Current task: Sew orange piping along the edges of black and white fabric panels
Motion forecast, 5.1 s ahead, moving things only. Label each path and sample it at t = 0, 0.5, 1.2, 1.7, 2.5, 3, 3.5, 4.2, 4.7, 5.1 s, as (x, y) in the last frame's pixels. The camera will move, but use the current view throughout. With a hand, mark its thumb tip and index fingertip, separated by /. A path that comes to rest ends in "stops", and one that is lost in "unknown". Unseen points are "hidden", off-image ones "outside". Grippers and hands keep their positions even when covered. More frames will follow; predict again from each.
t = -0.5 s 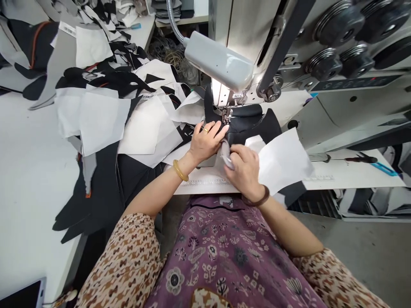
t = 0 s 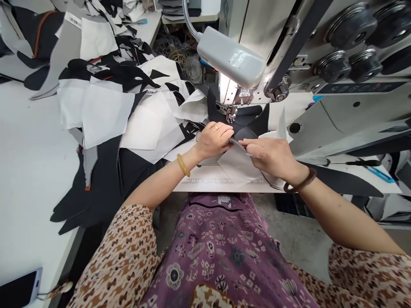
black and white fabric panel with orange piping: (252, 144) (250, 145) (255, 138) (257, 134) (260, 132) (251, 147) (253, 137) (258, 141) (256, 150) (263, 155)
left hand: (232, 139)/(230, 135) (230, 133)/(230, 135) (226, 129)/(232, 129) (225, 128)/(231, 128) (231, 131)/(228, 128) (230, 129)/(228, 129) (226, 132)/(231, 130) (230, 132)/(226, 137) stops

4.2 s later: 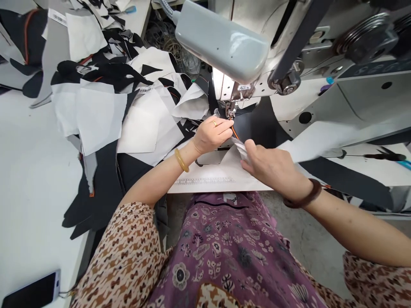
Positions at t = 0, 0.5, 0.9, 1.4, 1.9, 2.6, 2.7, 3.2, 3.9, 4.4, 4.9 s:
black and white fabric panel with orange piping: (263, 139) (260, 149) (269, 154) (273, 148) (269, 150) (273, 143) (270, 142) (264, 150) (261, 154) (271, 158) (267, 160)
left hand: (231, 131)/(227, 135) (233, 128)/(228, 132) (233, 129)/(229, 127) (228, 134)/(235, 131) (232, 131)/(232, 123) (228, 134)/(234, 130) (228, 131)/(234, 127) (229, 129)/(233, 126) (231, 129)/(228, 132) stops
right hand: (246, 154)/(251, 150) (256, 152)/(258, 147) (261, 135)/(256, 133) (255, 145)/(252, 152) (261, 128)/(254, 131) (249, 140)/(244, 146) (249, 137)/(245, 143) (252, 156)/(254, 150) (255, 163)/(254, 155) (262, 134)/(258, 132) (249, 141)/(247, 140)

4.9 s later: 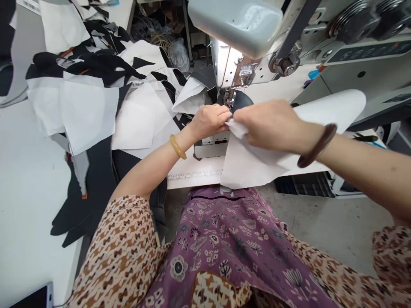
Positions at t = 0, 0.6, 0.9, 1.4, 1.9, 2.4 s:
black and white fabric panel with orange piping: (266, 145) (274, 139) (268, 143) (278, 137) (274, 133) (257, 139)
left hand: (232, 122)/(226, 120) (228, 122)/(233, 120) (230, 116)/(230, 114) (231, 121)/(228, 126) (227, 115)/(229, 115) (227, 127)/(223, 123)
right hand: (249, 127)/(248, 127) (256, 129)/(253, 137) (254, 115)/(251, 124) (239, 133)/(239, 141) (244, 123)/(239, 130) (222, 164)/(218, 160)

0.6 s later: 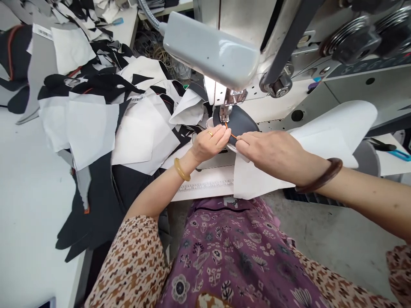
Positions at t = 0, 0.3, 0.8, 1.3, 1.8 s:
black and white fabric panel with orange piping: (273, 154) (267, 158) (276, 153) (273, 148) (256, 153)
left hand: (224, 136)/(230, 132) (226, 130)/(227, 127) (227, 135)/(225, 140) (223, 129)/(226, 128) (223, 141)/(219, 137)
right hand: (253, 145)/(251, 152) (249, 131)/(248, 139) (234, 150)/(235, 156) (240, 139)/(235, 144) (220, 179)/(217, 173)

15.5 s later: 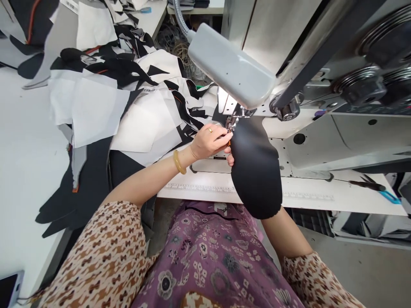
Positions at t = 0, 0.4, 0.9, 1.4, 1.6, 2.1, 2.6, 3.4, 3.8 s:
curved black fabric piece: (256, 167) (248, 156) (255, 156) (257, 152) (255, 151) (251, 150) (250, 138) stops
black and white fabric panel with orange tab: (98, 113) (98, 113) (98, 113) (98, 113) (98, 113) (98, 113) (71, 88) (207, 172) (222, 181)
left hand: (228, 141)/(231, 136) (225, 139)/(230, 138) (224, 138)/(229, 138) (214, 164)/(220, 164) (193, 173)/(200, 171) (116, 162)/(110, 153) (67, 136)/(81, 146) (168, 154)/(162, 150) (175, 156)/(171, 161)

